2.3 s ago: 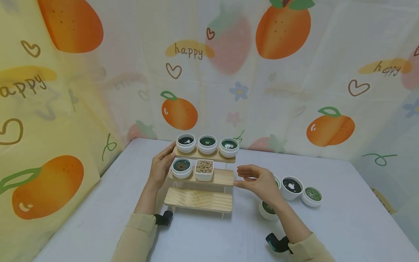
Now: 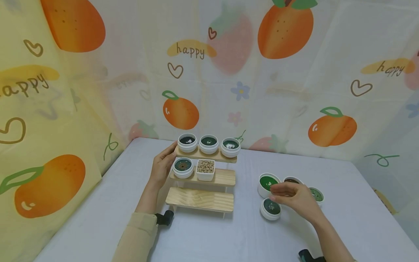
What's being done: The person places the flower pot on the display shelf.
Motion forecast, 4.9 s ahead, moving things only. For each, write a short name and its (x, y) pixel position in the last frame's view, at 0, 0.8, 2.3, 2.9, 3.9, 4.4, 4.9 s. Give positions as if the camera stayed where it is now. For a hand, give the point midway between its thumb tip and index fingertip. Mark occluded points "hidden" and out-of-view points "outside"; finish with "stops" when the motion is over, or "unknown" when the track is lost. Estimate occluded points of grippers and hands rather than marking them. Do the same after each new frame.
small round white pot with teal top: (271, 209) (271, 209) (271, 208) (271, 207) (262, 199) (255, 187) (245, 175)
right hand: (267, 192) (272, 200) (267, 207) (267, 207) (258, 198) (252, 187) (242, 175)

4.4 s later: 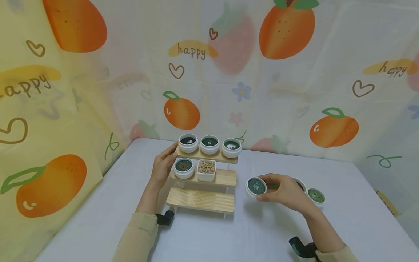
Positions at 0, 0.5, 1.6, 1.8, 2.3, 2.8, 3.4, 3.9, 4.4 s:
small round white pot with teal top: (256, 188) (246, 176) (231, 173) stops
right hand: (252, 188) (243, 176) (229, 173) (228, 173) (227, 173) (228, 173) (230, 175) (238, 177) (247, 178)

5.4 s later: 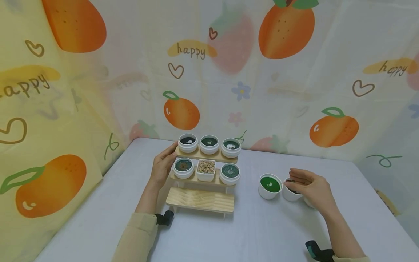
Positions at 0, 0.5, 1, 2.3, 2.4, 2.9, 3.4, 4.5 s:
small round white pot with pale green top: (315, 197) (315, 197) (315, 197) (315, 197) (315, 197) (315, 197) (319, 194) (308, 184)
right hand: (283, 175) (302, 177) (311, 184) (310, 194) (310, 195) (310, 195) (315, 191) (304, 182)

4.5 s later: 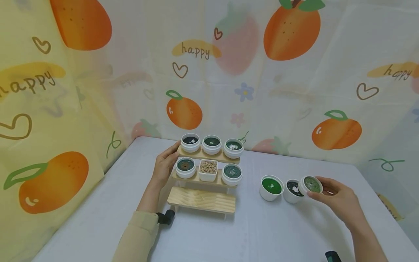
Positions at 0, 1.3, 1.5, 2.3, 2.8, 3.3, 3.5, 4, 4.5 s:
small round white pot with pale green top: (311, 186) (257, 196) (251, 197) (218, 202) (199, 199) (187, 197) (186, 194) (184, 193) (183, 192)
right hand: (306, 184) (252, 194) (246, 195) (213, 200) (194, 197) (183, 195) (182, 193) (179, 192) (178, 191)

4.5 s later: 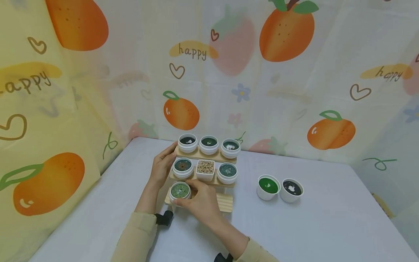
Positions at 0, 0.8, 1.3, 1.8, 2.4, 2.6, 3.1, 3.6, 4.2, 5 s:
right hand: (176, 191) (176, 191) (183, 194) (197, 199) (219, 203) (224, 202) (246, 192) (274, 179) (290, 176) (291, 185)

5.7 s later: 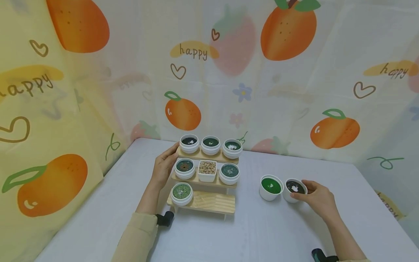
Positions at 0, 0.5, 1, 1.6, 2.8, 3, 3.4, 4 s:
tapered white pot with black top: (295, 190) (294, 190) (298, 187) (304, 181) (264, 195) (257, 197) (241, 201) (223, 203)
right hand: (292, 187) (292, 187) (295, 185) (300, 179) (259, 192) (252, 194) (237, 199) (219, 200)

